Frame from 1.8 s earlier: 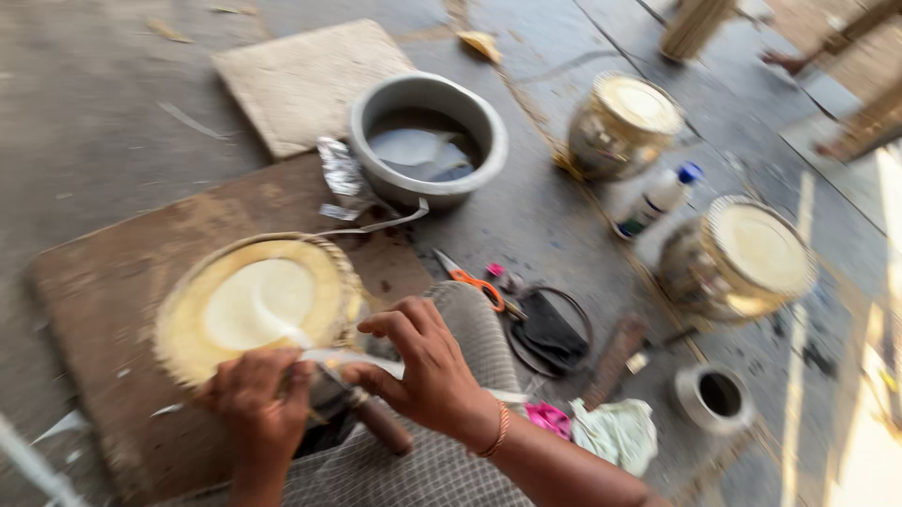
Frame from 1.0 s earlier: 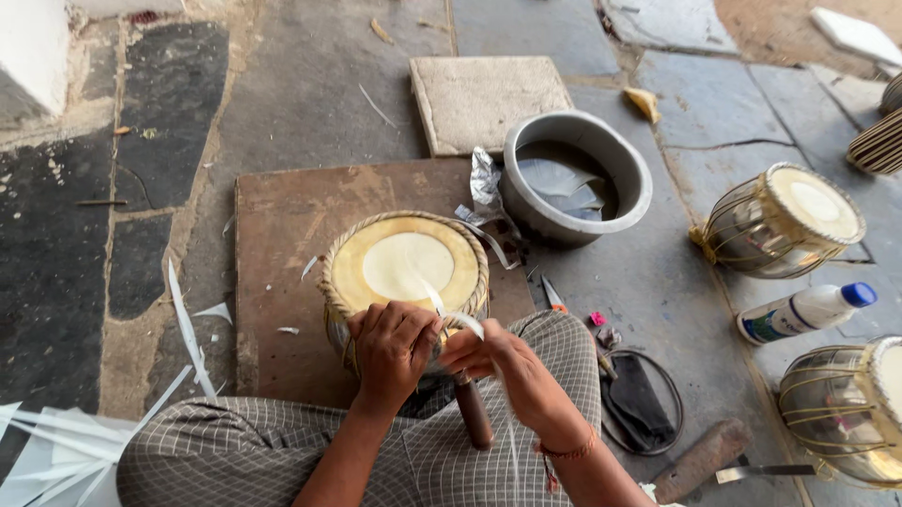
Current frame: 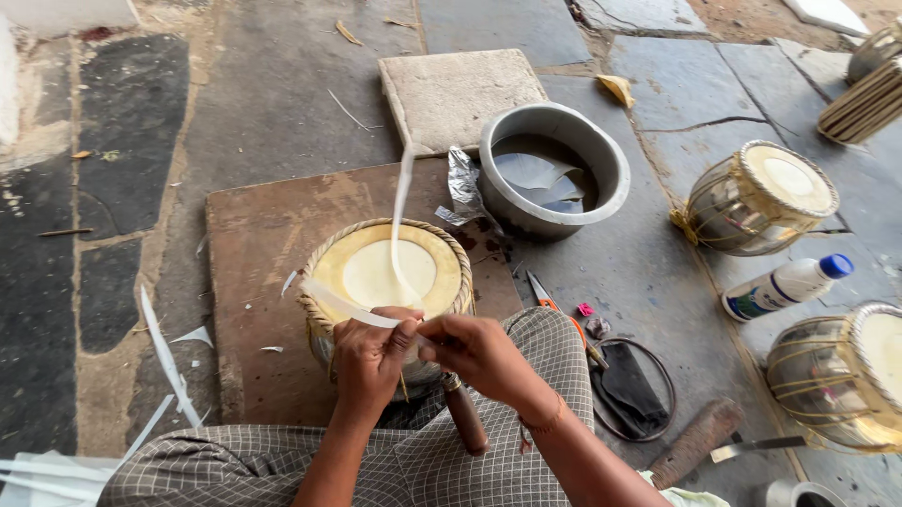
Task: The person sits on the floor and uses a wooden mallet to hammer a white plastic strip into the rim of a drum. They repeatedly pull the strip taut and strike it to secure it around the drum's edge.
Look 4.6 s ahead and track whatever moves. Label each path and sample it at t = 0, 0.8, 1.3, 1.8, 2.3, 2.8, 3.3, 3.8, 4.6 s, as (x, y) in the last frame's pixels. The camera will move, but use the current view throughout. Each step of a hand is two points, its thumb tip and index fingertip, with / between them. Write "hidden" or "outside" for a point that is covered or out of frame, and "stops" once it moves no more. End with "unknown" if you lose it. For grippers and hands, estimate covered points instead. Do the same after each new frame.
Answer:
long white plastic lacing strip: (374, 318) (378, 306) (367, 295) (356, 284) (345, 273) (335, 269) (370, 248) (328, 272) (417, 253)
wooden-handled awl: (464, 415) (464, 415) (457, 411) (451, 406) (446, 402) (444, 403) (439, 399) (446, 403) (499, 462)
left hand: (410, 322)/(416, 315) (425, 344)/(423, 327) unknown
right hand: (430, 353)/(427, 339) (428, 358)/(420, 338) (417, 357)/(404, 305) (419, 393)/(432, 350) (429, 420)/(430, 381) (430, 420)/(431, 380) (424, 418)/(438, 371) (434, 420)/(431, 383) (488, 492)/(477, 452)

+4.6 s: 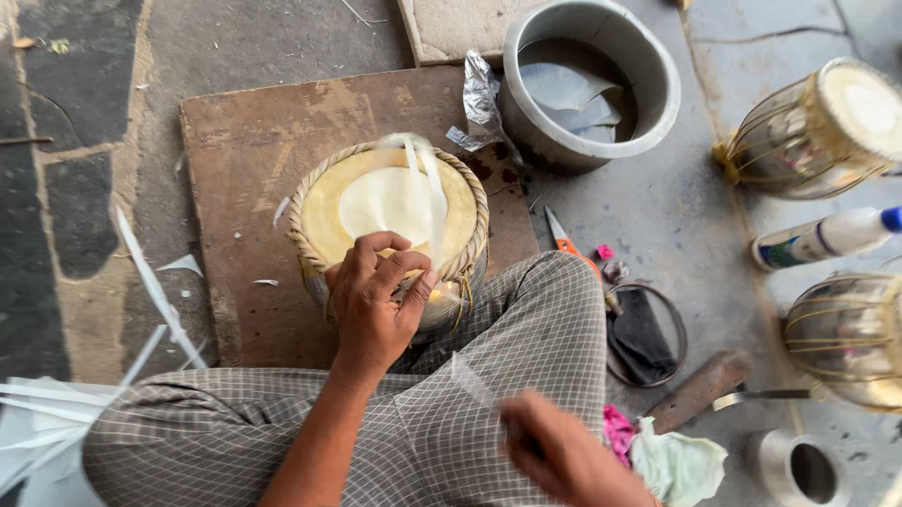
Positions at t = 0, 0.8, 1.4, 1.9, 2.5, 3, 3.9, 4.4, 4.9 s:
long white plastic lacing strip: (430, 190) (476, 343) (438, 282) (475, 312) (453, 308) (501, 329) (424, 181) (422, 183) (410, 192)
wooden-handled awl: (510, 420) (525, 501) (525, 501) (525, 501) (525, 501) outside (519, 325) (518, 327) (501, 331)
left hand: (437, 275)/(427, 267) (425, 290)/(428, 276) (423, 285)/(415, 280) (435, 289)/(428, 271) (438, 296)/(433, 286) (449, 294)/(427, 275) (441, 250)/(424, 222) (449, 255)/(425, 224) (460, 263)/(410, 224)
right hand: (496, 444)/(487, 405) (587, 450)/(599, 450) (442, 293)/(458, 283) (472, 342)/(486, 326) (465, 345)/(469, 321) outside/(516, 488) (507, 342)/(512, 294) (509, 344)/(512, 296) (503, 325)/(470, 296)

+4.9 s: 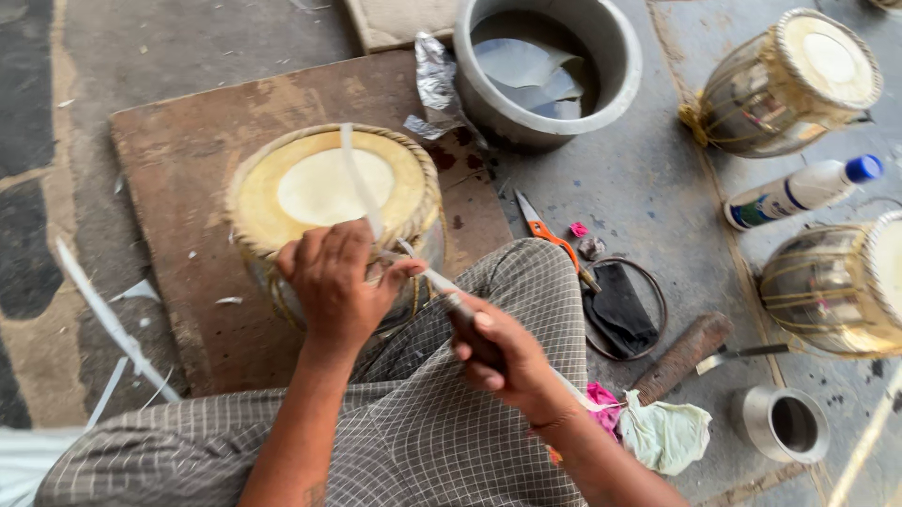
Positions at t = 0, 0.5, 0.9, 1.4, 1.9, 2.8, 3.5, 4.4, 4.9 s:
small drum with braided rim: (335, 211) (384, 222) (342, 229) (349, 232) (349, 241) (367, 225) (369, 221) (360, 225) (351, 227)
long white plastic lacing strip: (362, 190) (460, 326) (389, 235) (450, 318) (462, 189) (487, 237) (364, 212) (381, 289) (365, 307)
wooden-handled awl: (472, 327) (444, 353) (423, 373) (423, 373) (423, 373) (423, 373) (423, 373) (412, 356) (485, 466)
left hand: (425, 260)/(368, 224) (396, 262)/(367, 256) (375, 293)/(380, 285) (399, 286)/(397, 279) (396, 273)/(379, 268) (449, 310)/(422, 275) (396, 247)/(384, 247) (415, 253)/(402, 251) (407, 286)/(400, 278)
right hand: (475, 320)/(439, 292) (386, 358)/(375, 321) (419, 278)/(400, 328) (480, 354)/(457, 361) (513, 281)/(494, 281) (476, 310)/(461, 287) (425, 366)/(440, 314) (408, 370)/(416, 315) (507, 497)/(483, 471)

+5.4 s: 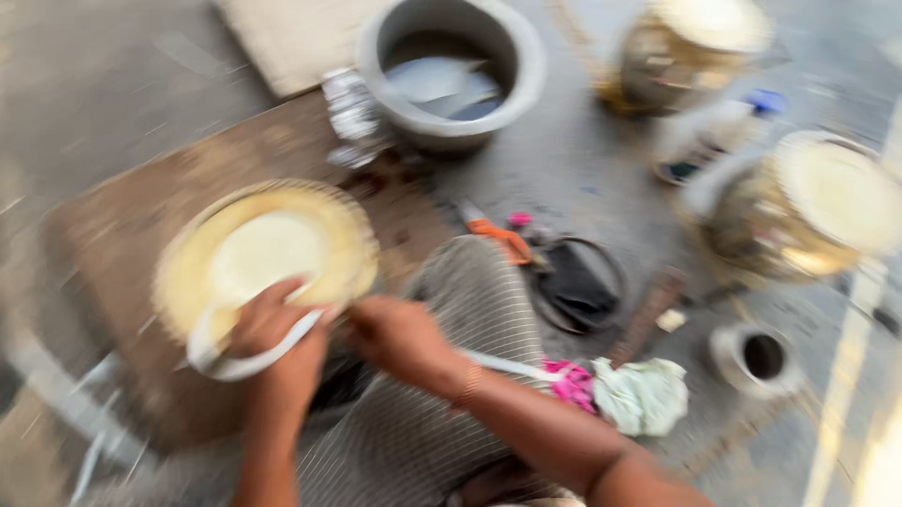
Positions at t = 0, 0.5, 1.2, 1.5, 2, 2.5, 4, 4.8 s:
small drum with braided rim: (265, 275) (269, 274) (271, 269) (270, 268) (264, 267) (285, 259) (273, 270) (306, 275)
long white plastic lacing strip: (282, 345) (356, 351) (365, 343) (368, 347) (361, 337) (368, 325) (354, 331) (380, 387)
left hand: (329, 315)/(322, 304) (342, 331)/(317, 303) (331, 365)/(324, 342) (334, 311)/(328, 295) (284, 292)/(235, 237) (343, 305)/(331, 291) (344, 330)/(324, 316) (347, 329)/(321, 331)
right hand: (344, 337)/(353, 326) (410, 406)/(420, 399) (436, 399)/(448, 393) (412, 408)/(423, 386) (363, 306)/(362, 296) (361, 336)/(381, 325) (362, 350)/(380, 357) (412, 414)/(399, 368)

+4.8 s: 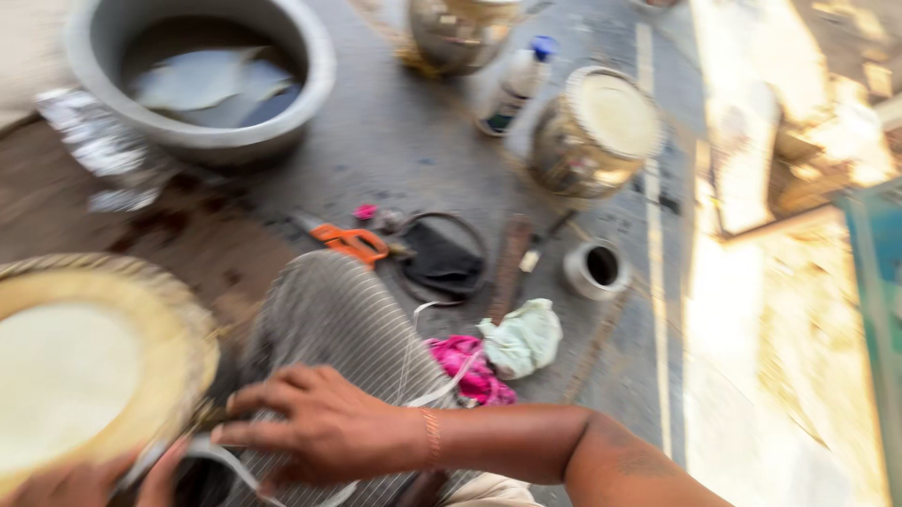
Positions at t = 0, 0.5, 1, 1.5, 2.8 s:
small drum with braided rim: (85, 373) (67, 392) (50, 410) (49, 414) (46, 398)
long white plastic lacing strip: (240, 468) (277, 468) (306, 468) (282, 472) (240, 499)
wooden-handled awl: (423, 489) (367, 444) (255, 356) (219, 255) (3, 365)
right hand: (289, 480)/(253, 438) (411, 499)/(378, 477) (270, 411)/(235, 364) (220, 228)/(201, 151) outside

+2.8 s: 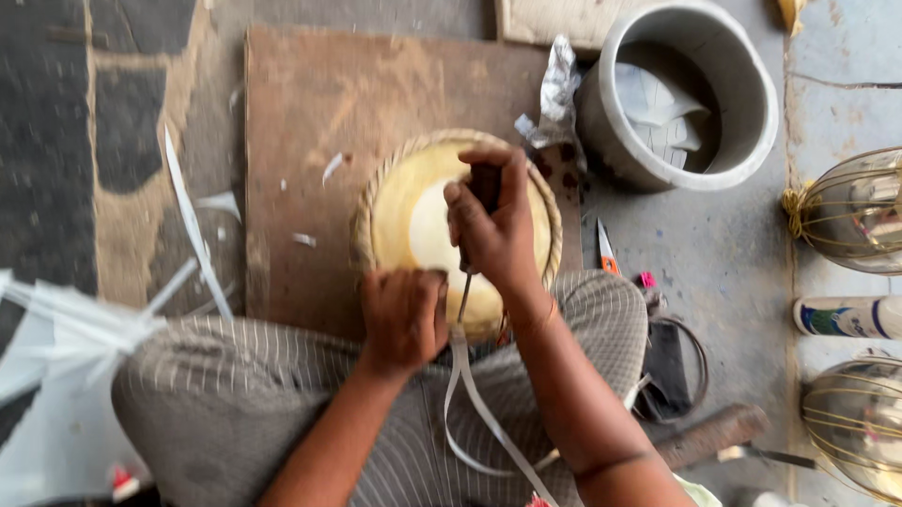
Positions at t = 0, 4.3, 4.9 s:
long white plastic lacing strip: (476, 401) (483, 378) (382, 448)
wooden-handled awl: (481, 204) (468, 224) (468, 224)
left hand: (440, 288)/(440, 276) (387, 316)/(393, 319) (458, 437)/(465, 402)
right hand: (451, 194)/(463, 169) (468, 440)/(446, 443) (465, 456)/(465, 437)

